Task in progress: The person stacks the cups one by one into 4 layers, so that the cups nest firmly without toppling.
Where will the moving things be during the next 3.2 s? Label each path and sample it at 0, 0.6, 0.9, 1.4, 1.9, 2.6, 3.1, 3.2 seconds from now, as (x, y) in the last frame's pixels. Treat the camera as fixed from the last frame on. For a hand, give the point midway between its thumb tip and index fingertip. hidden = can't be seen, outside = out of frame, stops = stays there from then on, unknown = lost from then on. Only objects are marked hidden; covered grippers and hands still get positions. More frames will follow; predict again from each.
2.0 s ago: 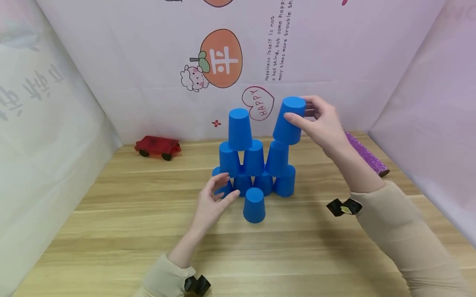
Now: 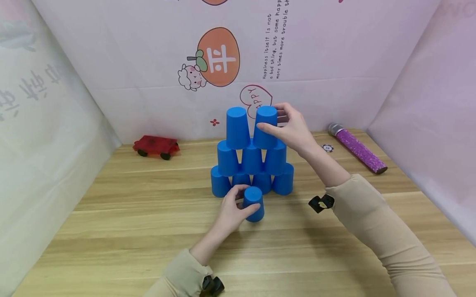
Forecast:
blue plastic cup: (254, 204) (244, 201) (231, 189) (217, 161) (215, 137) (228, 110) (238, 88) (240, 85)
left hand: (259, 195) (249, 190) (236, 177) (220, 147) (218, 121) (232, 91) (243, 68) (244, 65)
right hand: (271, 115) (297, 122) (306, 145) (298, 167) (292, 171) (289, 174) stops

